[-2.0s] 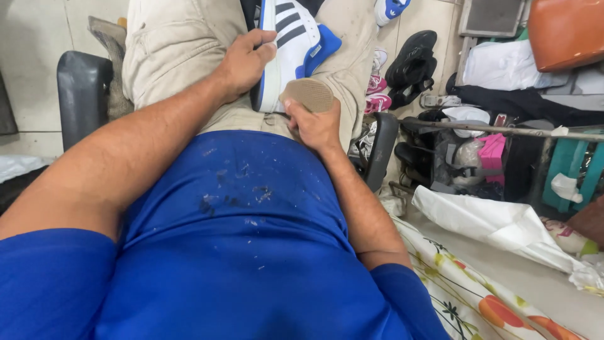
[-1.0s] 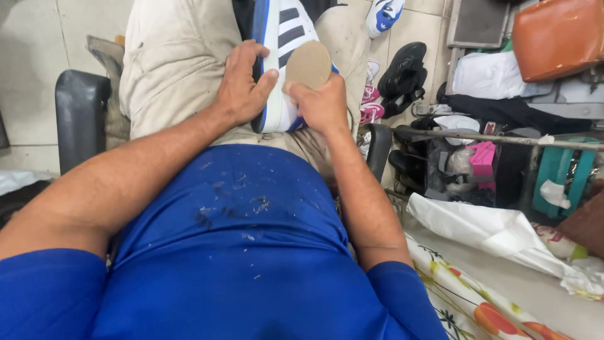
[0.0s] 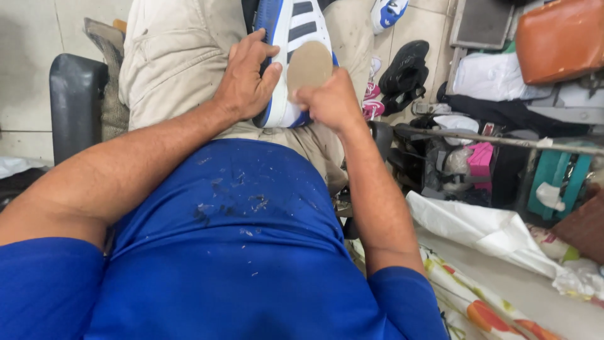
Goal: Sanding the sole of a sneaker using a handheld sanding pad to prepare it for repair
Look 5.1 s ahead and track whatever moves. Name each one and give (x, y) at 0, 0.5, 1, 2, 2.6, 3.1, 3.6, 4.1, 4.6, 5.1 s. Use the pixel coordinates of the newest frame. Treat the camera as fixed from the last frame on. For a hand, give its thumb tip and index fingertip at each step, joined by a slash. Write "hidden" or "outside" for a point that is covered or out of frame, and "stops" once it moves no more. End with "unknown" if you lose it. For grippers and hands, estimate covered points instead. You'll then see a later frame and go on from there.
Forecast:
white and blue sneaker with black stripes: (287, 49) (285, 48) (291, 49) (308, 44) (310, 31) (288, 17) (288, 23) (286, 22) (283, 25) (282, 28)
round tan sanding pad: (309, 69) (310, 63) (308, 101) (330, 72) (362, 96) (327, 15) (316, 16) (307, 23) (306, 28) (312, 19)
left hand: (276, 64)/(274, 50) (271, 60)/(271, 45) (272, 58)/(270, 45) (294, 74)/(289, 55) (294, 28)/(288, 19) (278, 26)/outside (280, 30)/(273, 6) (279, 31)/(274, 7) stops
right hand: (296, 87)/(298, 85) (293, 87)/(294, 92) (293, 113)/(294, 116) (309, 89)/(308, 97) (337, 102)/(342, 92) (305, 29)/(306, 33) (300, 33)/(303, 36) (298, 43)/(294, 38) (298, 48)/(295, 45) (296, 35)/(298, 39)

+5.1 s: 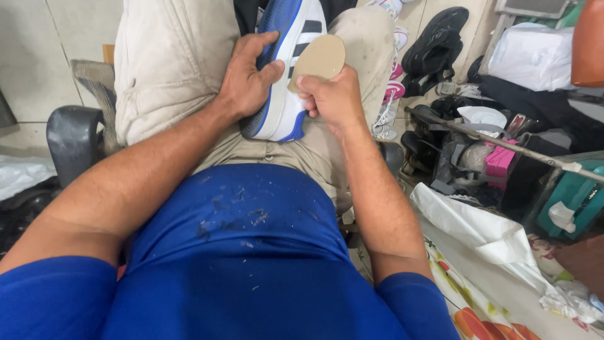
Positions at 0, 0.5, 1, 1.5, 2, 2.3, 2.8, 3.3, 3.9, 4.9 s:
white and blue sneaker with black stripes: (286, 59) (286, 59) (288, 63) (292, 64) (295, 59) (290, 61) (289, 66) (295, 49) (292, 23) (315, 9)
round tan sanding pad: (318, 61) (316, 68) (317, 78) (321, 91) (311, 122) (316, 85) (322, 85) (308, 123) (295, 179) (255, 75)
left hand: (277, 65)/(274, 35) (276, 66)/(273, 37) (277, 67)/(274, 37) (276, 63)/(272, 34) (276, 62)/(273, 32) (276, 65)/(273, 34) (277, 66)/(272, 35) (275, 44)/(268, 21) (253, 36)/(270, 11) (148, 51)/(158, 36)
right hand: (299, 79)/(301, 82) (296, 86)/(299, 91) (298, 95)/(301, 101) (299, 109)/(298, 119) (295, 127)/(296, 128) (299, 101)/(301, 101) (300, 107)/(297, 109) (292, 125)/(300, 114) (285, 183)/(296, 164) (278, 82)/(279, 85)

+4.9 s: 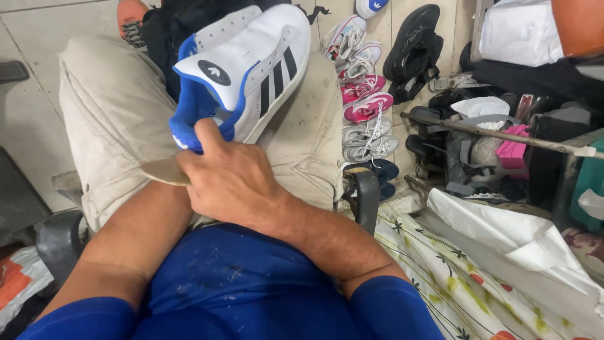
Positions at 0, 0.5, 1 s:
white and blue sneaker with black stripes: (243, 76) (239, 48) outside
round tan sanding pad: (167, 172) (228, 143) (380, 21)
right hand: (193, 171)/(196, 172) (233, 141)/(235, 138) (372, 29)/(375, 20)

